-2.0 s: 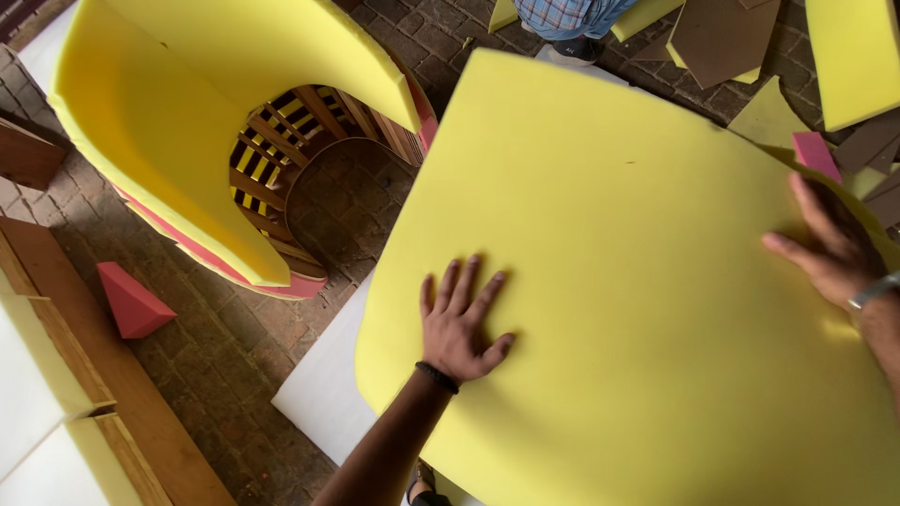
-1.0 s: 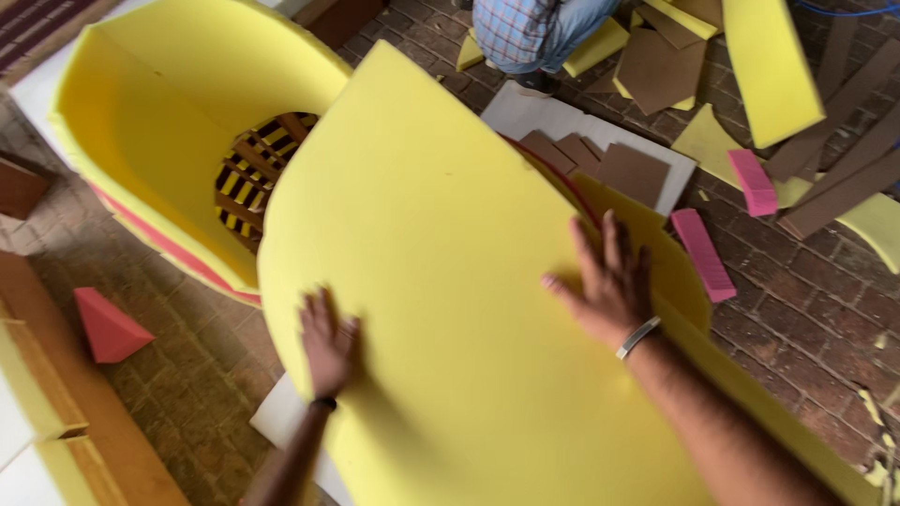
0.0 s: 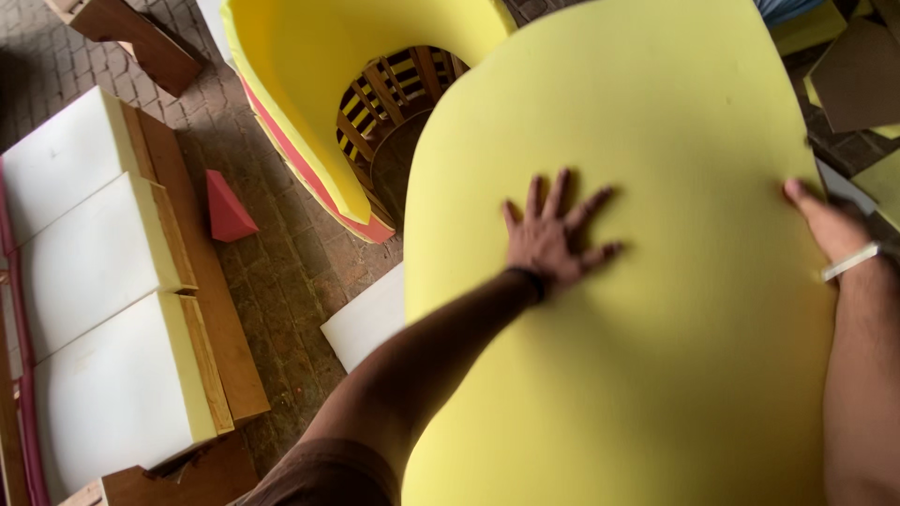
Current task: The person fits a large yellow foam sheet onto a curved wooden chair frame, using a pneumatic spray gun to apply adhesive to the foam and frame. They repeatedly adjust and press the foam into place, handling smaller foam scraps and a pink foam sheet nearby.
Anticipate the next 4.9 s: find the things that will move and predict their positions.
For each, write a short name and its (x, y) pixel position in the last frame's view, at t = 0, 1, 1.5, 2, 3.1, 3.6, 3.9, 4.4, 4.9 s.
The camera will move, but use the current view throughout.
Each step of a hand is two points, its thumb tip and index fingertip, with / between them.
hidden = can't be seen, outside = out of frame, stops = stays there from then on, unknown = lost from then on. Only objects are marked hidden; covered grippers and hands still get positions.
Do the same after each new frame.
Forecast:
large yellow foam sheet: (619, 260) (469, 368) (562, 270) (404, 245) (117, 258) (11, 215) (98, 210) (292, 193) (164, 193)
left hand: (623, 249)/(608, 186) (507, 495)/(455, 428) (644, 370)/(623, 295) (402, 242)/(401, 195) (140, 223)/(61, 177) (95, 178)/(28, 156) (81, 80)/outside (225, 164)/(197, 171) (173, 161)/(124, 133)
right hand: (789, 178)/(812, 203) (614, 369)/(679, 329) (763, 232)/(794, 205) (540, 190)/(609, 175) (445, 297)/(458, 272) (482, 270)/(511, 221) (635, 343)/(670, 285) (591, 326)/(626, 272) (532, 286)/(565, 234)

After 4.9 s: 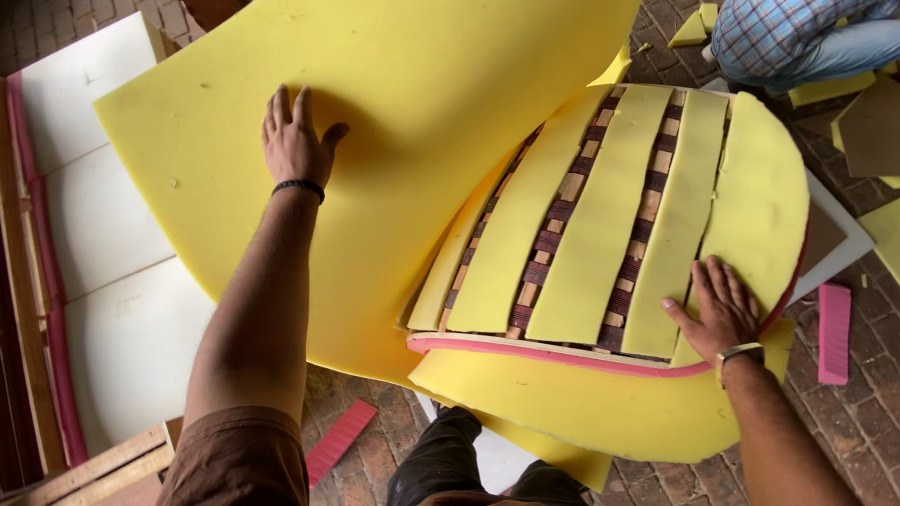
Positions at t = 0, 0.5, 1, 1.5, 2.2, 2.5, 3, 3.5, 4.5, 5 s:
large yellow foam sheet: (366, 162) (336, 132) (331, 130) (385, 219) (385, 219) hidden hidden hidden hidden hidden
left hand: (347, 126)/(306, 88) (325, 176)/(299, 141) (338, 213)/(314, 169) (543, 334)/(535, 298) (801, 390)/(790, 356) outside outside outside outside outside
right hand: (666, 302)/(701, 259) (599, 273)/(633, 237) (590, 277)/(611, 240) (739, 443)/(741, 421) outside outside outside outside outside outside

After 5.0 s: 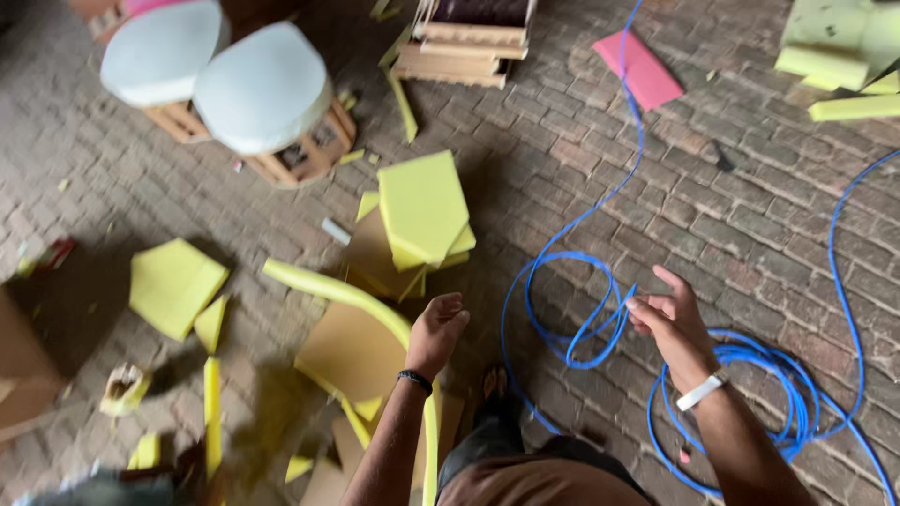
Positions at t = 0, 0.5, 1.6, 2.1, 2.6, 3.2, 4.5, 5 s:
left hand: (467, 311)/(459, 292) (598, 115)/(596, 109) outside outside outside outside outside (872, 20)/(850, 40)
right hand: (636, 301)/(658, 268) (719, 105)/(745, 94) outside outside outside outside outside outside

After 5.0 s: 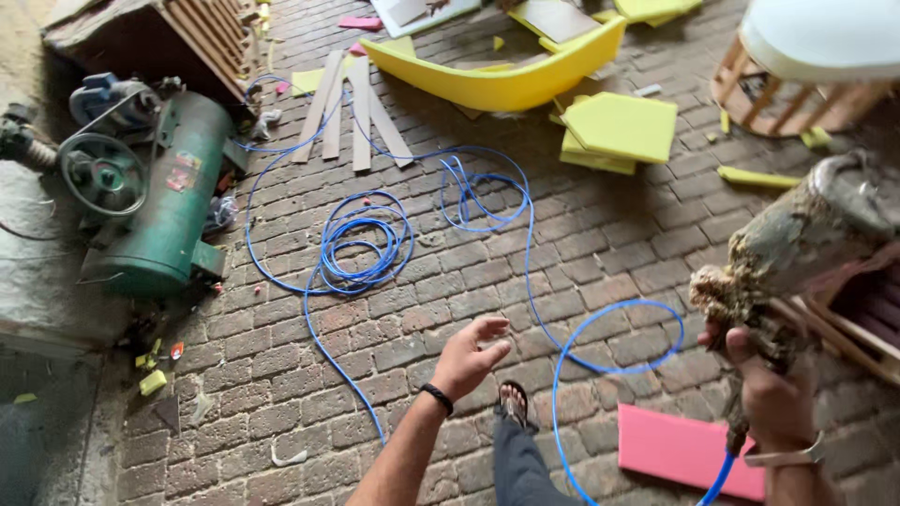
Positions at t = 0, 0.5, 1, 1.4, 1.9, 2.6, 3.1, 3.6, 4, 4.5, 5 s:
metal adhesive spray gun: (771, 267) (496, 3) outside outside outside outside outside outside outside outside outside
left hand: (506, 347)/(503, 325) (363, 122)/(362, 115) (326, 20)/(328, 18) outside outside outside outside outside outside outside outside
right hand: (728, 334)/(721, 313) (507, 76)/(506, 73) outside outside outside outside outside outside outside outside outside

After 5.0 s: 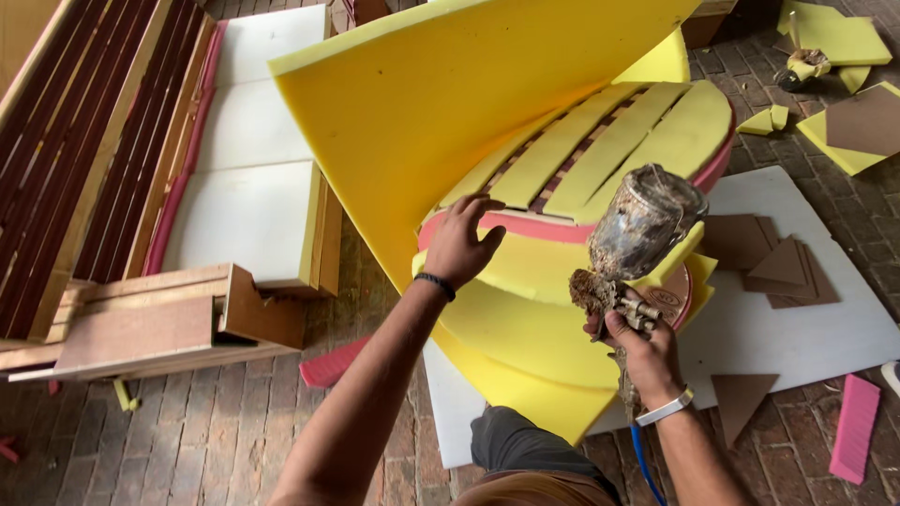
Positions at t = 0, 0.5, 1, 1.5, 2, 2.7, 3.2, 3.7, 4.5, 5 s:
large yellow foam sheet: (436, 105) (443, 58) (441, 84) (419, 87) (392, 101) (391, 114) (387, 128) (383, 130) stops
metal adhesive spray gun: (629, 250) (609, 177) (565, 112) (526, 106) (476, 163) (474, 241) (453, 260) (430, 276) (416, 284) (422, 280)
left hand: (502, 229)/(500, 204) (462, 94)/(456, 36) (424, 156)/(408, 123) (406, 166)/(410, 133) (396, 171)/(409, 143) (388, 184)/(399, 159) (370, 205)/(381, 175) (374, 213)/(386, 184) (371, 218)/(386, 193) (366, 219)/(383, 194)
right hand: (612, 313)/(611, 292) (577, 232)/(595, 219) (523, 158)/(551, 154) (497, 149)/(520, 147) (451, 209)/(471, 205) (431, 278)/(459, 275) (407, 298)/(439, 295) (382, 302)/(412, 305) (368, 303)/(398, 307) (374, 301)/(404, 307)

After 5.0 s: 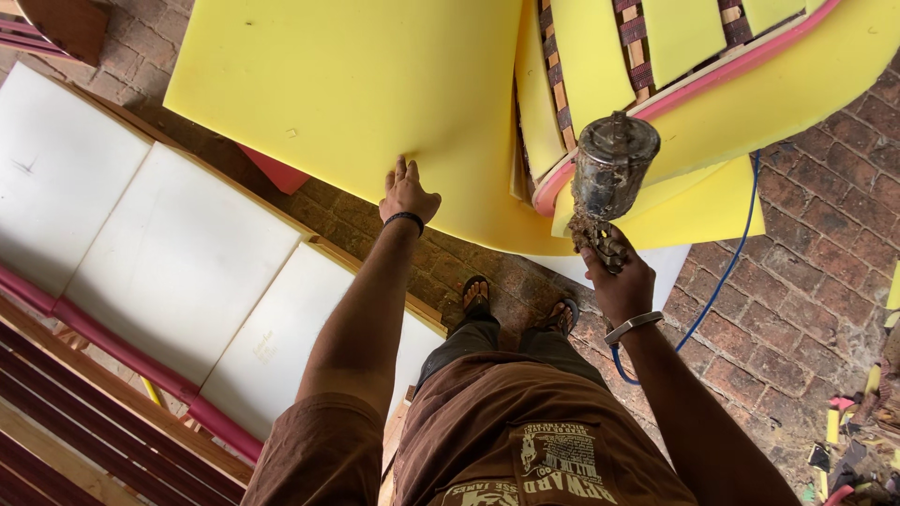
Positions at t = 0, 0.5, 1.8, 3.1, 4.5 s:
large yellow foam sheet: (373, 84) (378, 76) (371, 9) outside outside
metal adhesive spray gun: (607, 186) (610, 177) (653, 45) outside outside
left hand: (430, 199)/(410, 159) (427, 200)/(411, 160) (419, 160)/(396, 131) (421, 155)/(391, 122) (423, 81)/(364, 50)
right hand: (585, 252)/(610, 227) (585, 241)/(611, 215) (623, 140)/(653, 107) (686, 79)/(727, 45) outside

